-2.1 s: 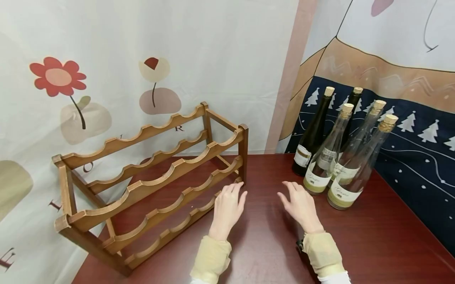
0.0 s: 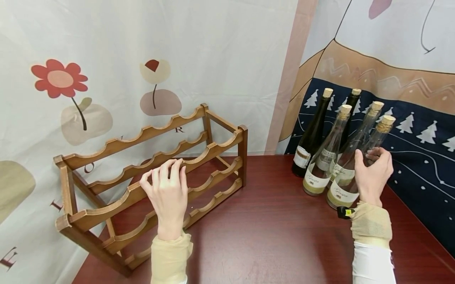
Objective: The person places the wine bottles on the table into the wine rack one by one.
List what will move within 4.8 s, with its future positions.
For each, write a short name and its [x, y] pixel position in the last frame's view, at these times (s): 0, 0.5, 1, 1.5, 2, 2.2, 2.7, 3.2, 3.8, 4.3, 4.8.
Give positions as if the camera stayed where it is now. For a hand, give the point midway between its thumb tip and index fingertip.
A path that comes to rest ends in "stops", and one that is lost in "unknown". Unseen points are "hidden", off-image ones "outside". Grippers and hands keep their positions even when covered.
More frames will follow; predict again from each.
clear glass wine bottle with cork: [356, 170] [356, 171] [350, 171] [335, 173] [320, 177] [311, 179] [300, 181] [294, 183] [292, 184] [288, 184] [281, 185]
right hand: [360, 149] [362, 153] [356, 153] [342, 155] [328, 161] [321, 163] [310, 165] [306, 169] [304, 169] [301, 168] [294, 172]

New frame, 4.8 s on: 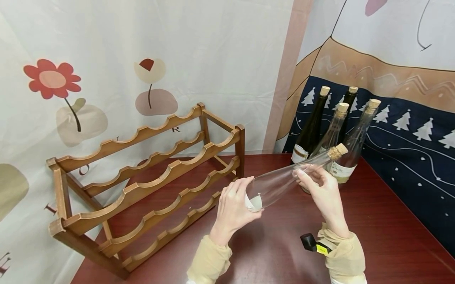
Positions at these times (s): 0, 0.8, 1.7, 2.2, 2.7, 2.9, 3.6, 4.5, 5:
clear glass wine bottle with cork: [279, 185] [269, 187] [269, 195] [272, 198] [279, 194] [281, 193] [276, 192] [267, 189] [259, 189]
left hand: [253, 195] [245, 194] [246, 196] [249, 198] [211, 172] [182, 169] [162, 172] stops
right hand: [292, 172] [295, 181] [285, 192] [292, 201] [301, 199] [302, 199] [296, 199] [284, 200] [274, 202]

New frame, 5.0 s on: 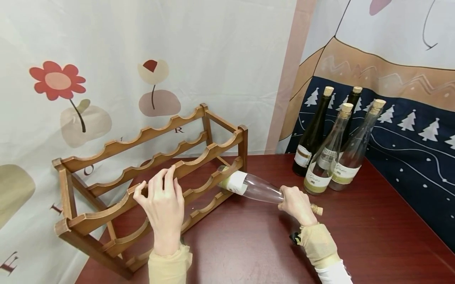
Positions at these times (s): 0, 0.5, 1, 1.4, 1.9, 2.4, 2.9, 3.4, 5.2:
clear glass wine bottle with cork: [262, 189] [252, 190] [242, 190] [236, 189] [230, 185] [224, 180] [219, 177] stops
right hand: [277, 203] [268, 206] [257, 210] [251, 211] [240, 209] [233, 202] [228, 197] [227, 196] [232, 198]

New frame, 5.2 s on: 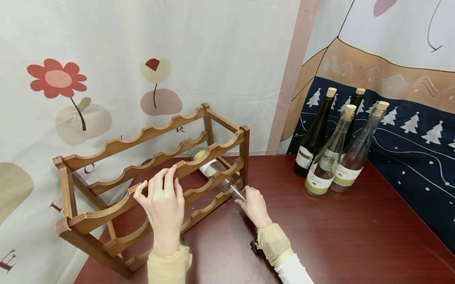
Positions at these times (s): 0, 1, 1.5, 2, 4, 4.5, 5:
right hand: [233, 198] [231, 198] [231, 196] [232, 199] [231, 196] [240, 187] [288, 157]

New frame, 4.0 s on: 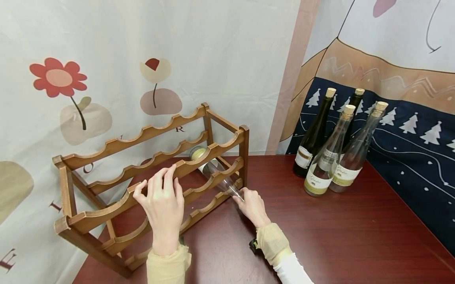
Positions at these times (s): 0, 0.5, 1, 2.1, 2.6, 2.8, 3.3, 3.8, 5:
clear glass wine bottle with cork: [329, 156] [329, 156] [329, 156] [329, 156] [327, 158] [325, 159] [329, 159] [329, 166] [305, 189]
right hand: [230, 196] [239, 187] [287, 157] [326, 122] [326, 124] [329, 125] [342, 128] [355, 139] [346, 169]

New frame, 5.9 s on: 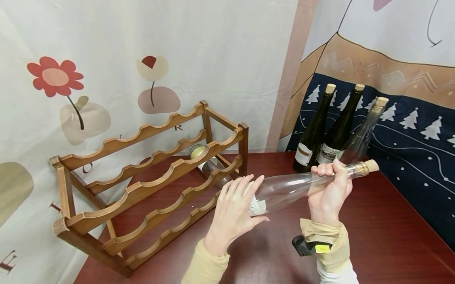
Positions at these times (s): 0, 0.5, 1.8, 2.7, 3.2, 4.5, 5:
clear glass wine bottle with cork: [291, 189] [288, 189] [265, 182] [256, 182] [255, 185] [256, 192] [259, 193]
left hand: [260, 200] [256, 197] [232, 190] [226, 189] [228, 188] [232, 191] [237, 195]
right hand: [330, 165] [328, 164] [291, 168] [282, 173] [278, 176] [282, 197] [285, 198]

